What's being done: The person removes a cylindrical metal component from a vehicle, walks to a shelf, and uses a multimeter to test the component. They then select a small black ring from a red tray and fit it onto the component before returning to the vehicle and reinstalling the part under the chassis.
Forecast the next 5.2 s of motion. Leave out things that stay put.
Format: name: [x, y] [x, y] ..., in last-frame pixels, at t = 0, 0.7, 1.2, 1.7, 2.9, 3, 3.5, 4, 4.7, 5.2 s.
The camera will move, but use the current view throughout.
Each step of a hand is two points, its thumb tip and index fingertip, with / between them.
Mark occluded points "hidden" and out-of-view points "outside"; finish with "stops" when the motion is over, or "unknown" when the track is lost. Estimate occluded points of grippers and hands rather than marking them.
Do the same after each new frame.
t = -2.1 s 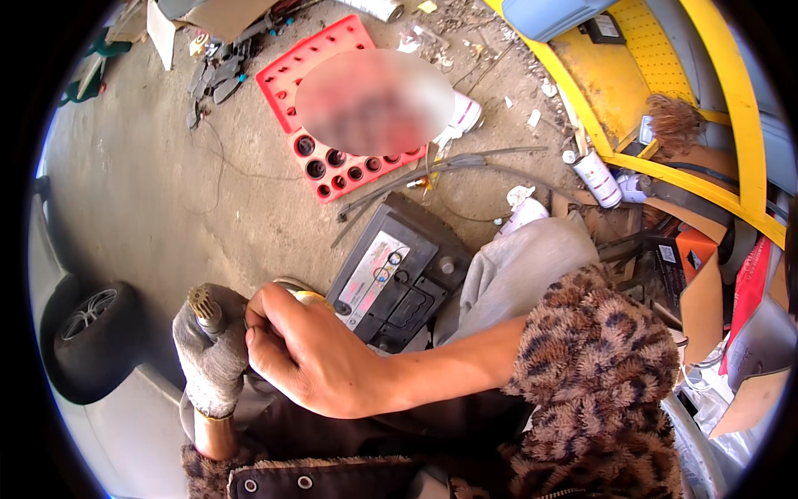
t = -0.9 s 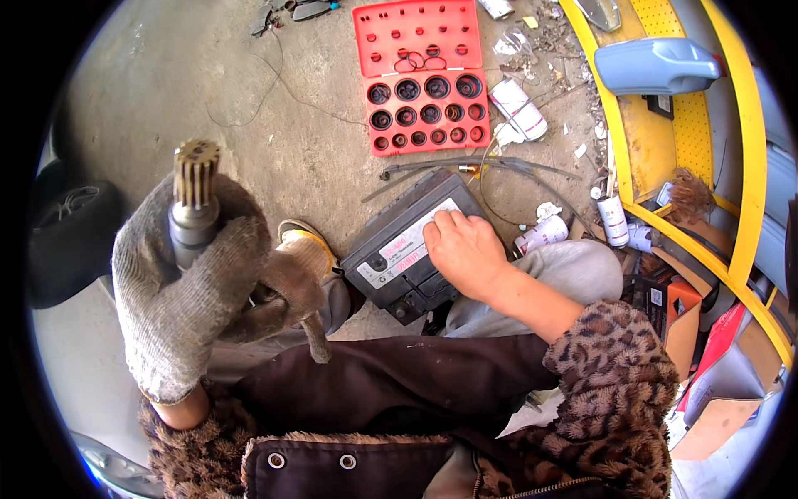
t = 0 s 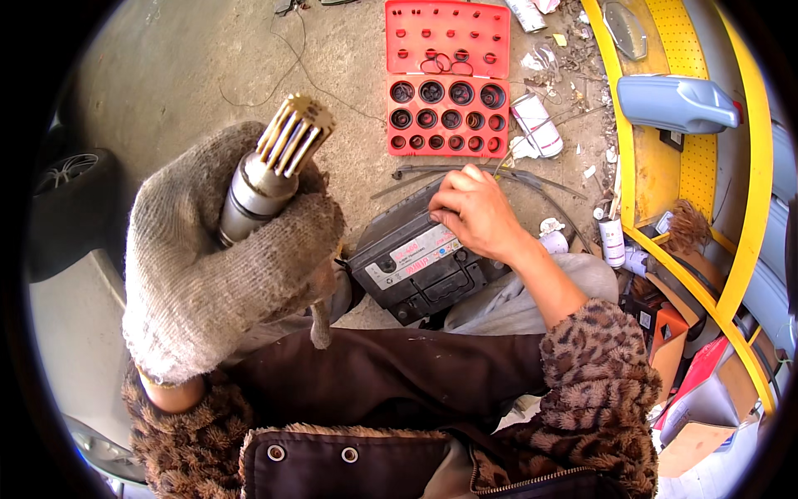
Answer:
cylindrical metal sensor with gear tip: [259, 190] [433, 100] hidden hidden outside outside outside outside outside outside
left hand: [308, 218]/[300, 195] [514, 166]/[477, 121] unknown
right hand: [436, 219]/[434, 207] [559, 116]/[563, 104] unknown

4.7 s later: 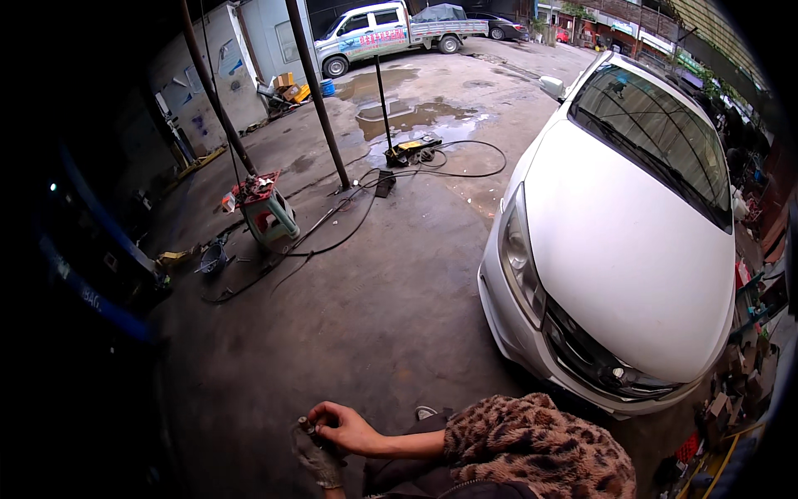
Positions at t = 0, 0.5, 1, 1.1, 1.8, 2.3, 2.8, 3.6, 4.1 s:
cylindrical metal sensor with gear tip: [309, 429] [304, 389] [297, 381] [300, 381] [294, 385] [293, 386] [292, 378] [284, 381] [286, 383]
left hand: [300, 424]/[312, 419] [290, 385]/[304, 379] [302, 376]/[301, 356] [300, 373]/[304, 355] [306, 388]/[301, 367] [286, 380]/[294, 372] [296, 385]/[295, 368] [279, 388]/[282, 371] [280, 382]/[285, 368]
right hand: [316, 427]/[309, 418] [312, 389]/[304, 378] [307, 378]/[301, 366] [305, 378]/[298, 364] [295, 390]/[291, 373] [292, 393]/[289, 377] [296, 390]/[294, 370] [289, 396]/[289, 379] [291, 396]/[292, 383]

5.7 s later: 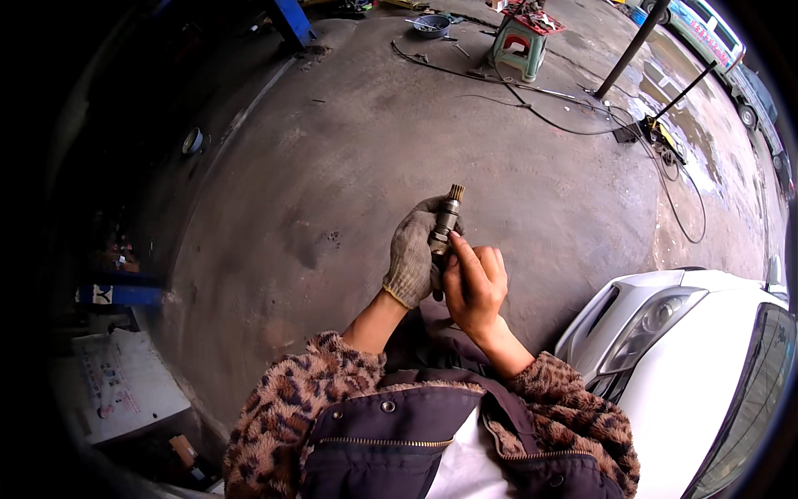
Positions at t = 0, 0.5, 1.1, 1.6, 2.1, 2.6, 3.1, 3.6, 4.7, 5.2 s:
cylindrical metal sensor with gear tip: [446, 221] [409, 212] [382, 209] [367, 215] [361, 216] [368, 214] [295, 242] [232, 230] [142, 169] [131, 157]
small black rubber O-ring: [444, 228] [413, 224] [378, 219] [362, 224] [361, 226] [368, 220] hidden hidden [144, 168] [133, 156]
left hand: [436, 213]/[449, 202] [404, 211]/[417, 191] [371, 209]/[388, 191] [350, 208]/[374, 187] [374, 232]/[375, 190] [352, 211]/[372, 189] [293, 252]/[295, 240] [232, 238]/[239, 235] [138, 176]/[144, 173] [129, 158]/[133, 160]
right hand: [453, 259]/[456, 234] [422, 249]/[419, 224] [396, 244]/[391, 220] [383, 255]/[385, 226] [377, 257]/[379, 228] [367, 256]/[383, 224] [303, 276]/[301, 246] [241, 238]/[235, 218] [145, 169]/[146, 157] [135, 156]/[136, 148]

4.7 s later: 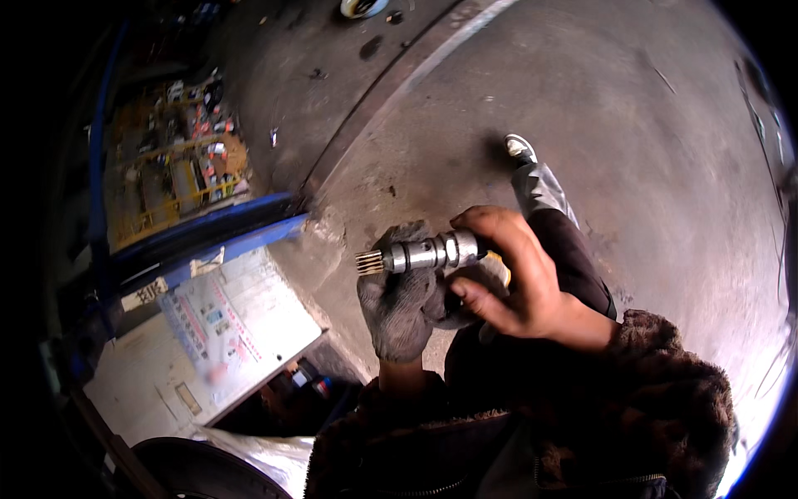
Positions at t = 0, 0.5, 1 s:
cylindrical metal sensor with gear tip: [424, 253] [284, 93] [274, 64]
small black rubber O-ring: [438, 251] [292, 89] hidden
left hand: [404, 274]/[409, 231] [275, 101]/[289, 91] [266, 80]/[279, 76]
right hand: [460, 282]/[463, 231] [311, 101]/[303, 62] [275, 63]/[283, 50]

